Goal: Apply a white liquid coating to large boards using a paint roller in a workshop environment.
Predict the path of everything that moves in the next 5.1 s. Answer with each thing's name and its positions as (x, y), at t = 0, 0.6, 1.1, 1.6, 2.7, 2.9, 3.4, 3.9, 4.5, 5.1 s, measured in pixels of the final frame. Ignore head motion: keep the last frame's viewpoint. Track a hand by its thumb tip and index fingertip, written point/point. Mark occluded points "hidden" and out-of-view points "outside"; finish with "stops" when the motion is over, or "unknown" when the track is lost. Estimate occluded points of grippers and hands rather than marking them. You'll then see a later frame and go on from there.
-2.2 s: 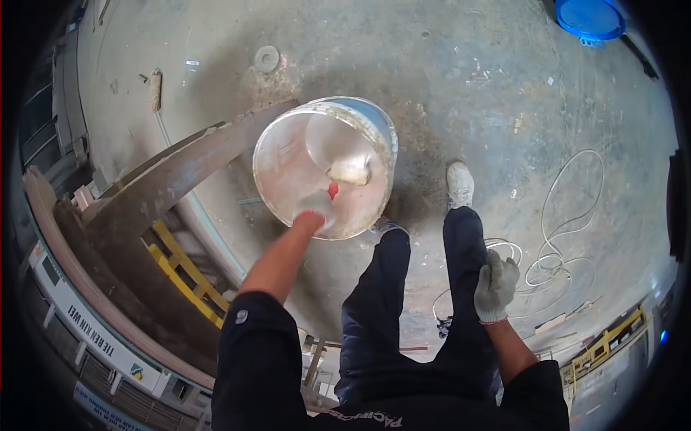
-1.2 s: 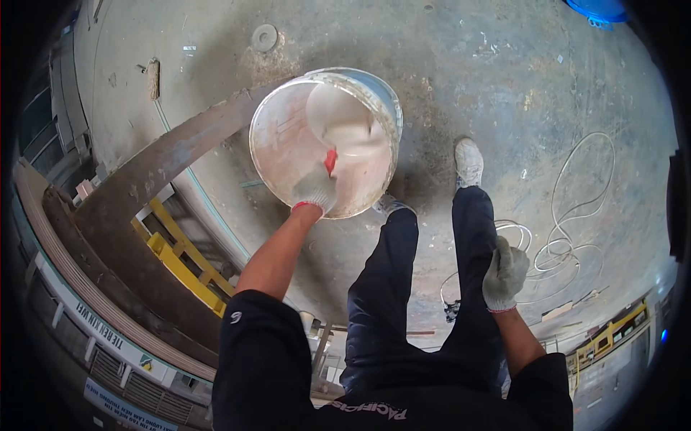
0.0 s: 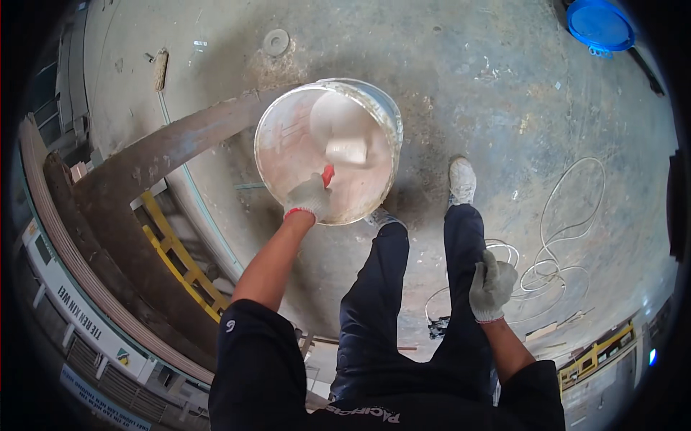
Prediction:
paint roller with red handle: (341, 158) (313, 161) (315, 175) (136, 417) (229, 389) (234, 395) (179, 362) (266, 404) (235, 385) (229, 384)
left hand: (329, 184)/(321, 176) (328, 224)/(305, 212) (350, 223)/(334, 216) (195, 418)/outside (242, 405)/(238, 402) (245, 409)/(241, 405) (192, 370)/(190, 363) (273, 414)/(266, 411) (248, 392)/(242, 387) (240, 390)/(234, 383)
right hand: (482, 264)/(489, 249) (486, 263)/(486, 252) (516, 264)/(523, 254) (539, 322)/(551, 317) (296, 370)/(295, 358) (244, 377)/(238, 366) (232, 379)/(239, 375) (246, 392)/(253, 387) (257, 398)/(254, 395) (257, 394)/(258, 390)

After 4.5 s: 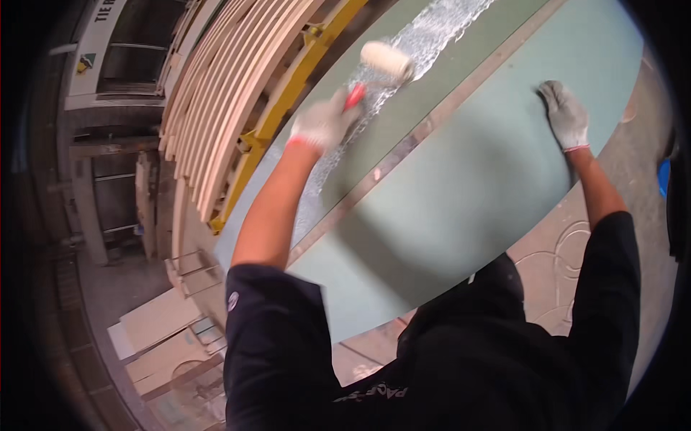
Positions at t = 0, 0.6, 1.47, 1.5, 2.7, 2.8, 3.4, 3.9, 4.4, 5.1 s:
paint roller with red handle: (377, 73) (438, 46) (423, 69) (440, 54) (344, 70) (288, 139) (335, 80) (246, 207) (285, 178) (342, 93)
left hand: (360, 110)/(343, 104) (416, 74)/(394, 68) (385, 103)/(373, 89) (416, 78)/(397, 70) (314, 101)/(304, 89) (260, 171)/(257, 152) (307, 108)/(298, 99) (229, 234)/(222, 220) (264, 213)/(258, 194) (318, 130)/(308, 117)
right hand: (545, 88)/(547, 82) (543, 88)/(545, 87) (550, 85)/(554, 71) (548, 86)/(552, 71) (553, 84)/(559, 68) (553, 85)/(560, 69) (564, 85)/(571, 69) (559, 82)/(567, 66) (566, 81)/(572, 63) (551, 78)/(559, 63)

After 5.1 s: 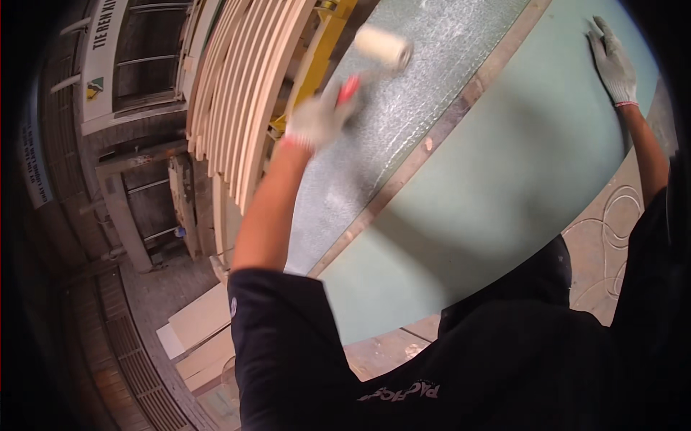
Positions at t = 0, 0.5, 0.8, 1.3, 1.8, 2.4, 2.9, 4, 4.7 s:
paint roller with red handle: (374, 59) (362, 127) (432, 48) (376, 131) (383, 139) (460, 24) (353, 176) outside outside
left hand: (353, 103)/(339, 90) (335, 173)/(322, 148) (412, 95)/(391, 83) (349, 181)/(339, 151) (359, 190)/(342, 164) (438, 73)/(416, 61) (325, 218)/(313, 192) (451, 13)/outside outside
right hand: (591, 32)/(594, 16) (593, 36)/(596, 27) (591, 34)/(593, 17) (593, 37)/(596, 20) (597, 37)/(600, 20) (596, 33)/(598, 16) (587, 42)/(586, 32) unknown

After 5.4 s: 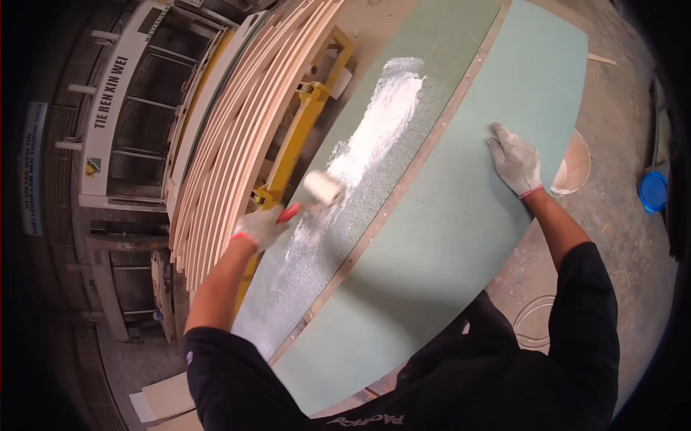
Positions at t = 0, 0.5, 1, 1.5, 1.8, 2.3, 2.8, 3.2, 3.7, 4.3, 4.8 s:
paint roller with red handle: (313, 196) (409, 86) (404, 103) (443, 69) (448, 46) (369, 174) (419, 18) (397, 46) (407, 27) (433, 14) (428, 51)
left hand: (287, 226)/(277, 217) (392, 114)/(377, 107) (382, 127)/(371, 105) (428, 93)/(412, 78) (435, 65)/(418, 59) (347, 205)/(332, 184) (413, 37)/(397, 35) (381, 60)/(368, 56) (390, 38)/(379, 35) (427, 28)/(413, 29) (413, 68)/(396, 62)
right hand: (494, 139)/(495, 125) (482, 156)/(486, 158) (540, 44)/(537, 41) (543, 31)/(543, 28) (537, 29)/(539, 24) (537, 29)/(538, 25) (536, 33)/(537, 30) stops

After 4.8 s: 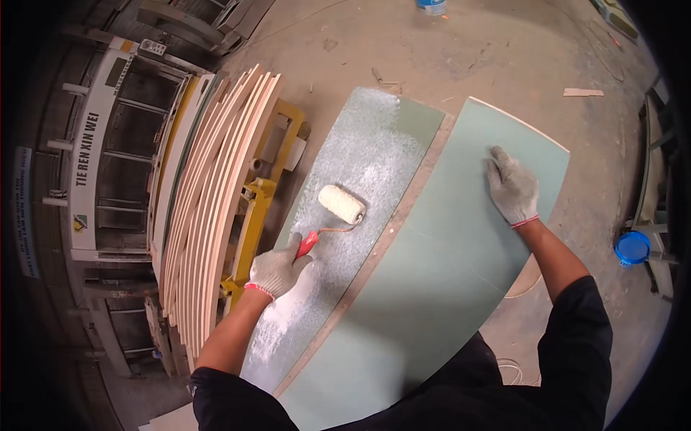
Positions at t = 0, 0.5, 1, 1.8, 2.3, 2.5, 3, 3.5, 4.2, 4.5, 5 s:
paint roller with red handle: (333, 217) (385, 154) (407, 129) (354, 230) (401, 144) (416, 132) (427, 115) (426, 126) (318, 164) (395, 145) (393, 118)
left hand: (309, 259)/(298, 238) (377, 187)/(360, 183) (396, 171)/(378, 163) (339, 271)/(324, 247) (408, 185)/(406, 192) (443, 139)/(443, 149) (470, 112)/(476, 123) (463, 124)/(471, 133) (321, 238)/(315, 221) (382, 188)/(370, 169) (352, 135)/(344, 121)

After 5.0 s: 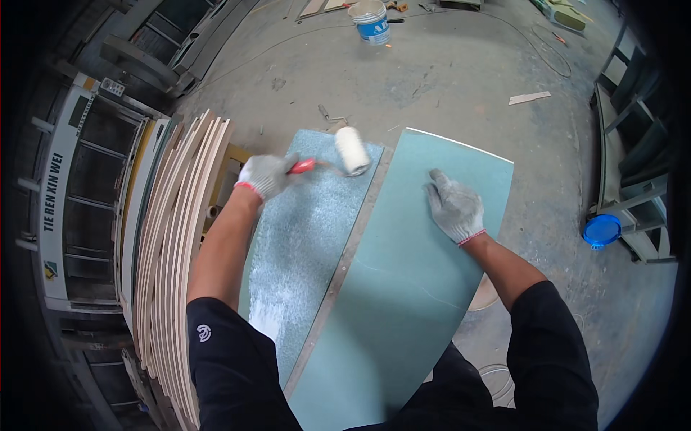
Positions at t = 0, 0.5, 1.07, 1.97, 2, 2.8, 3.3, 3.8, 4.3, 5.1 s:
paint roller with red handle: (338, 157) (351, 171) (346, 190) (304, 228) (296, 241) (284, 150) (241, 323) (247, 275) (263, 224) (282, 239)
left hand: (300, 178)/(291, 165) (314, 197)/(310, 190) (324, 249)/(310, 233) (288, 267)/(275, 253) (283, 285)/(268, 269) (275, 177)/(262, 176) (230, 350)/(221, 338) (237, 312)/(228, 296) (262, 256)/(251, 252) (263, 274)/(251, 253)
right hand: (432, 189)/(434, 175) (433, 186)/(436, 170) (431, 186)/(435, 170) (436, 185)/(439, 170) (437, 185)/(441, 170) (427, 189)/(428, 173) (436, 183)/(438, 164) (438, 176)/(444, 157) (402, 215)/(405, 195) (381, 338)/(382, 333)

